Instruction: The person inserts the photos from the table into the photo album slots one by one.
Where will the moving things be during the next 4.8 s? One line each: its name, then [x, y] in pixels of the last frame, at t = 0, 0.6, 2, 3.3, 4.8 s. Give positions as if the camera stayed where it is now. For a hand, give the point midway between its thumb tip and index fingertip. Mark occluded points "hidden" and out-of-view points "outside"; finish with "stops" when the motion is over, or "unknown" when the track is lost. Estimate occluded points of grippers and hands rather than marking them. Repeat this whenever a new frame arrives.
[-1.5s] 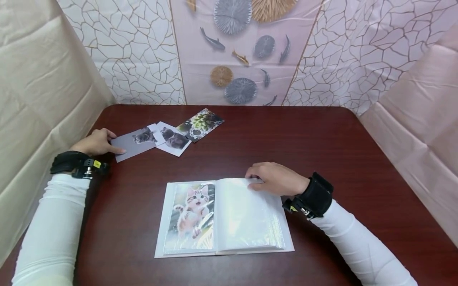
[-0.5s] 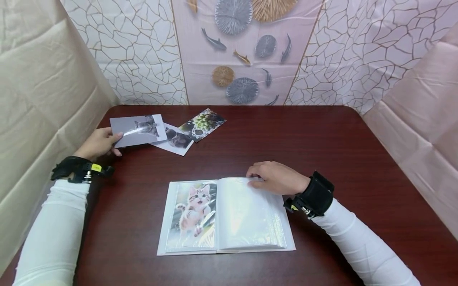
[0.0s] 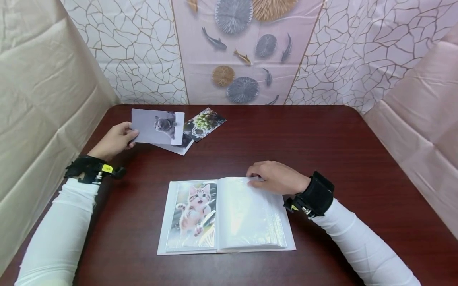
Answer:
cat photo with gray background: [157, 127] [176, 133] [217, 143] [222, 147] [228, 156]
left hand: [143, 133] [161, 133] [199, 140] [207, 142] [216, 140]
right hand: [252, 181] [249, 180] [250, 178] [252, 168] [251, 166]

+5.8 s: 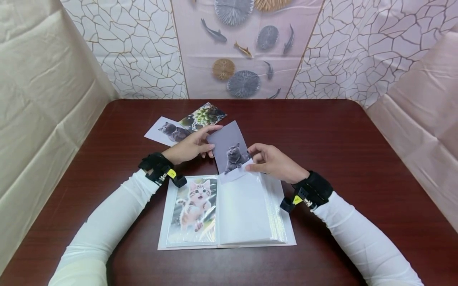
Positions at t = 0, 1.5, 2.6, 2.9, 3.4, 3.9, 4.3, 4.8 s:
cat photo with gray background: [232, 151] [233, 157] [235, 162] [236, 164] [236, 166] [237, 172] [238, 176] [239, 182]
left hand: [223, 135] [226, 139] [228, 143] [229, 144] [230, 146] [231, 149] [233, 153] [234, 157]

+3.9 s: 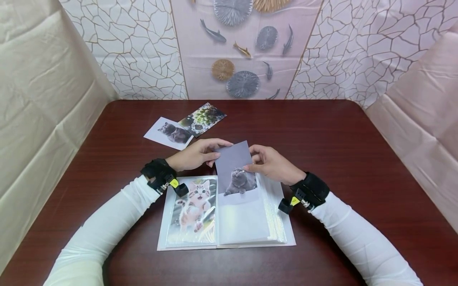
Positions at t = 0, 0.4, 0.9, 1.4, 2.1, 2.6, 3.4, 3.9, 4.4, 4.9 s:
cat photo with gray background: [236, 172] [238, 176] [239, 183] [239, 187] [240, 194] [241, 197] [242, 202] [242, 205] [242, 203] [238, 200]
left hand: [231, 149] [232, 153] [233, 157] [234, 160] [235, 164] [236, 167] stops

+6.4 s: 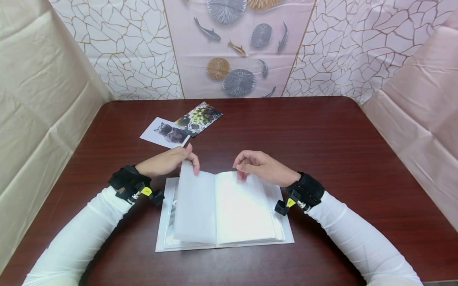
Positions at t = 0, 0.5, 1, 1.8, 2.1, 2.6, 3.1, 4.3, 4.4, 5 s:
cat photo with white background: [165, 133] [165, 133] [165, 133] [165, 133] [165, 133] [165, 133] [165, 134] [160, 131] [159, 130] [178, 134]
left hand: [201, 160] [199, 169] [195, 179] [175, 145] [165, 138] [161, 126] [158, 136] [149, 120] [149, 119] [169, 117]
right hand: [240, 168] [241, 176] [240, 177] [240, 178] [239, 178] [239, 177] [239, 178] [239, 179] [239, 179] [229, 167]

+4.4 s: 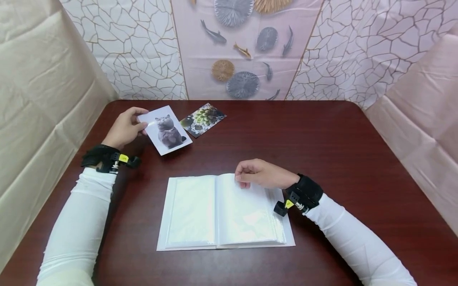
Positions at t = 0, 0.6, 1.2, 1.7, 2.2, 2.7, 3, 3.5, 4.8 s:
cat photo with white background: [165, 130] [184, 134] [198, 151] [204, 153] [208, 146] [210, 142] [219, 132] [225, 128] [215, 142]
left hand: [154, 119] [174, 118] [192, 129] [196, 129] [190, 151] [196, 174] [198, 175] [197, 176] [198, 179]
right hand: [241, 180] [232, 168] [223, 150] [219, 144] [225, 140] [228, 136] [237, 128] [244, 124] [233, 137]

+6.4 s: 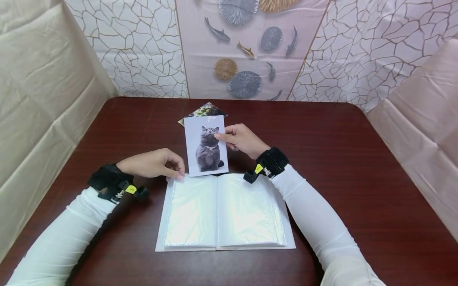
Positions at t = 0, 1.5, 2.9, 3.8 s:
cat photo with white background: [206, 145] [196, 153] [196, 152] [198, 157]
right hand: [226, 140] [218, 147] [218, 150] [214, 135]

